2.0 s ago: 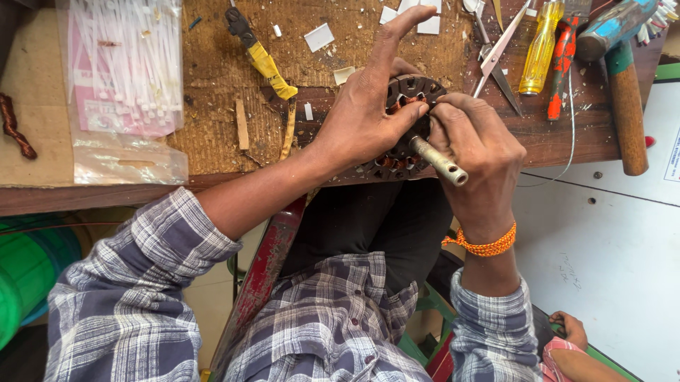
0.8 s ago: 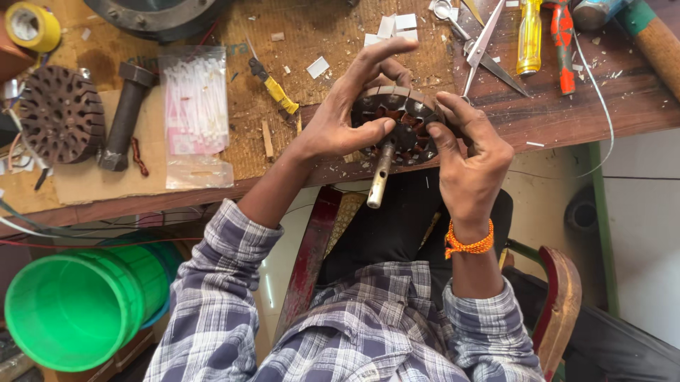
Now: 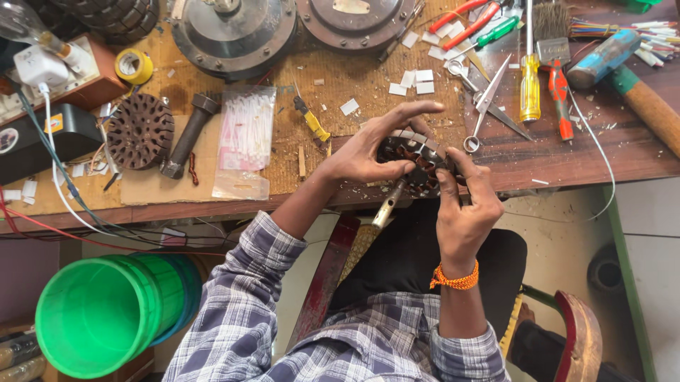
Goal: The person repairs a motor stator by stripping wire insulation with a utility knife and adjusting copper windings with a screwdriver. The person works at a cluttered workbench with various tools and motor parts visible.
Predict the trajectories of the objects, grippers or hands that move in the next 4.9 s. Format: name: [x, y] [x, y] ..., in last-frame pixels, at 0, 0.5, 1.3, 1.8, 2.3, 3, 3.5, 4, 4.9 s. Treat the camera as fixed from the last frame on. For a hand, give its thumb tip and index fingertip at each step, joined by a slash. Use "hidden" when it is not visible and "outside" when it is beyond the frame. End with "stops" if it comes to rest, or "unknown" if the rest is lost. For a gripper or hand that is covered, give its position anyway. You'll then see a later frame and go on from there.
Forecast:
motor stator with copper windings and metal shaft: [411, 163] [413, 163] [412, 165] [406, 175] [408, 177] [413, 164] [417, 164] [408, 150] [393, 143]
small green-handled screwdriver: [490, 37] [490, 37] [490, 37] [490, 37] hidden hidden hidden hidden [512, 214]
left hand: [413, 171]/[434, 104] [416, 179]/[432, 99] [411, 177]/[436, 118] [403, 184]/[428, 152] [397, 179]/[426, 155] [391, 168]/[423, 134] [417, 170]/[432, 137] [394, 136]/[395, 119] [387, 120]/[388, 111]
right hand: [438, 169]/[451, 151] [437, 168]/[451, 150] [434, 172]/[448, 155] [432, 180]/[446, 161] [430, 185]/[448, 166] unknown

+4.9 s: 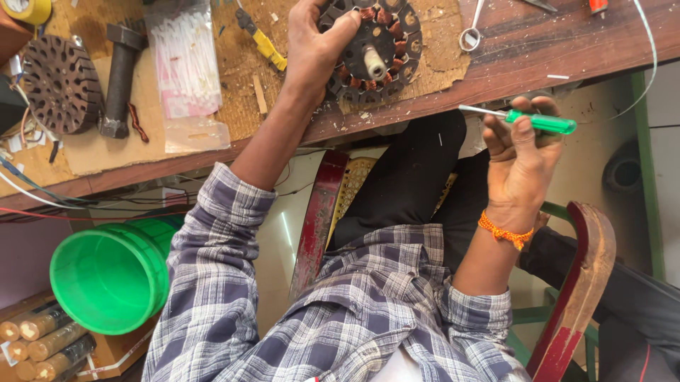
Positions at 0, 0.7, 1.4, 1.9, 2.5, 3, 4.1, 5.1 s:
motor stator with copper windings and metal shaft: [370, 48] [374, 50] [385, 48] [391, 44] [393, 43] [390, 43] [388, 42] [380, 41]
small green-handled screwdriver: [521, 119] [493, 125] [489, 48] outside [476, 28] [479, 15] [440, 47] [456, 25]
left hand: [358, 17]/[358, 4] [360, 29]/outside [374, 44]/outside [396, 46]/outside [400, 43]/outside [401, 43]/outside [381, 30]/outside [363, 35]/outside
right hand: [525, 122]/[539, 103] [479, 126]/[504, 94] [476, 49]/[503, 14] outside [455, 36]/outside [459, 15]/outside [415, 48]/[426, 30] [449, 13]/[456, 1]

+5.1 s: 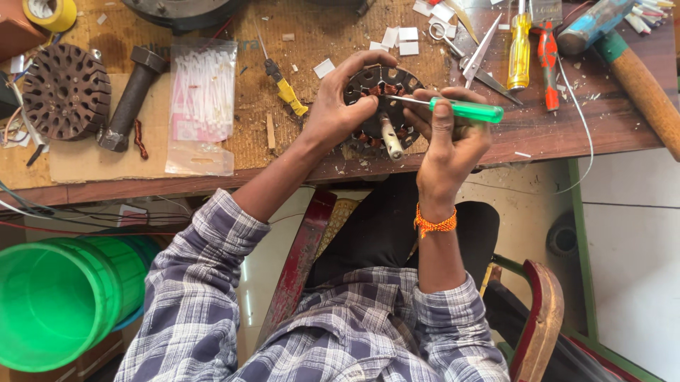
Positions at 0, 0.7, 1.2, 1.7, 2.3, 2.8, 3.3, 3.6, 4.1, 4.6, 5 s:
small green-handled screwdriver: [446, 107] [474, 131] [459, 108] [450, 102] [436, 99] [461, 97] [448, 88] [436, 84] [444, 86] [432, 85] [423, 98]
left hand: [369, 102]/[390, 63] [375, 96]/[391, 63] [368, 93]/[385, 63] [366, 91]/[386, 65] [367, 77]/[391, 66] [353, 65]/[395, 64] [363, 70]/[399, 65] [360, 70]/[395, 66] stops
right hand: [444, 99]/[448, 90] [470, 120]/[473, 112] [452, 101]/[457, 88] [439, 95]/[450, 85] [411, 97]/[431, 82] [439, 97]/[455, 82] [416, 91]/[439, 71] [408, 88]/[430, 69] [418, 83]/[429, 69] [401, 88]/[415, 73] [402, 99]/[413, 81]

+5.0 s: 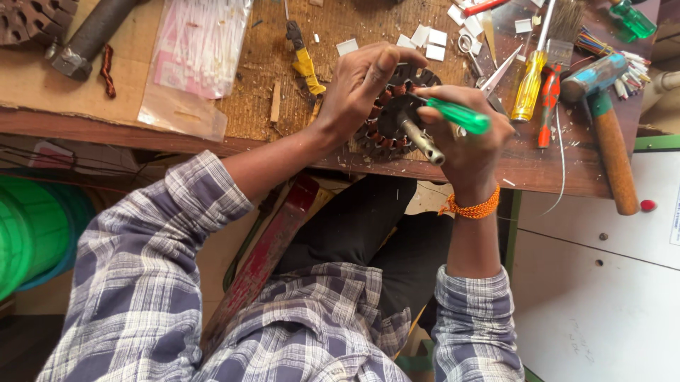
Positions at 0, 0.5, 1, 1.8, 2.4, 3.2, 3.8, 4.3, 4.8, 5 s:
motor stator with copper windings and metal shaft: [398, 111] [402, 114] [404, 116] [402, 114] [396, 111] [392, 106] [398, 117] [392, 120] [389, 123] [388, 125]
small green-handled screwdriver: [446, 109] [483, 107] [475, 98] [474, 96] [456, 94] [555, 229] [520, 149] hidden hidden hidden
left hand: [388, 61]/[416, 69] [378, 54]/[415, 71] [392, 60]/[418, 69] [385, 48]/[415, 68] [399, 52]/[414, 55] [412, 75]/[419, 46] [399, 124]/[429, 66] [434, 117]/[444, 91] unknown
right hand: [425, 105]/[439, 90] [472, 110]/[474, 88] [452, 95]/[461, 81] [453, 91]/[455, 84] [435, 90]/[439, 79] [565, 227]/[540, 206] [521, 137]/[506, 137] [521, 132]/[508, 126] [489, 195]/[482, 192] [452, 213]/[446, 208]

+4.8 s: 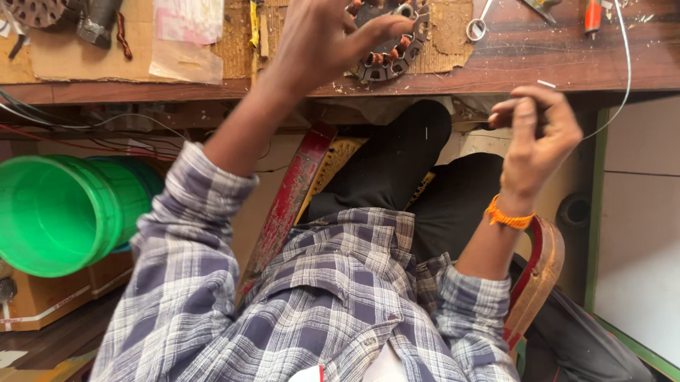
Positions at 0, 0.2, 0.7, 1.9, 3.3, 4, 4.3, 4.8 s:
motor stator with copper windings and metal shaft: [382, 26] [380, 27] [372, 12] [382, 15] [375, 10] [384, 21] [388, 29] [401, 17]
right hand: [524, 98]/[515, 97] [484, 132]/[477, 129] [459, 154]/[453, 150] [382, 44]/[388, 24] [390, 37]/[394, 25] [399, 43]/[410, 40] [405, 47]/[423, 42] [429, 54]/[426, 36]

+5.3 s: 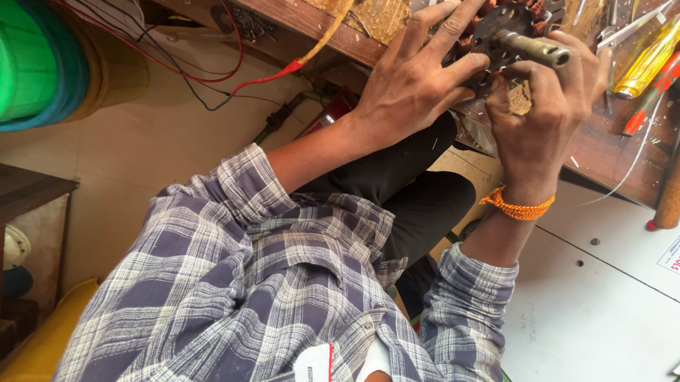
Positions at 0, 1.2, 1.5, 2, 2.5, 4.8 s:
left hand: [462, 91]/[474, 61] [468, 95]/[476, 63] [469, 95]/[480, 59] [475, 91]/[483, 60] [472, 89]/[484, 59] [464, 100]/[487, 79]
right hand: [502, 86]/[509, 75] [500, 82]/[509, 73] [511, 92]/[513, 61] [513, 89]/[517, 56] [499, 72]/[517, 57] unknown

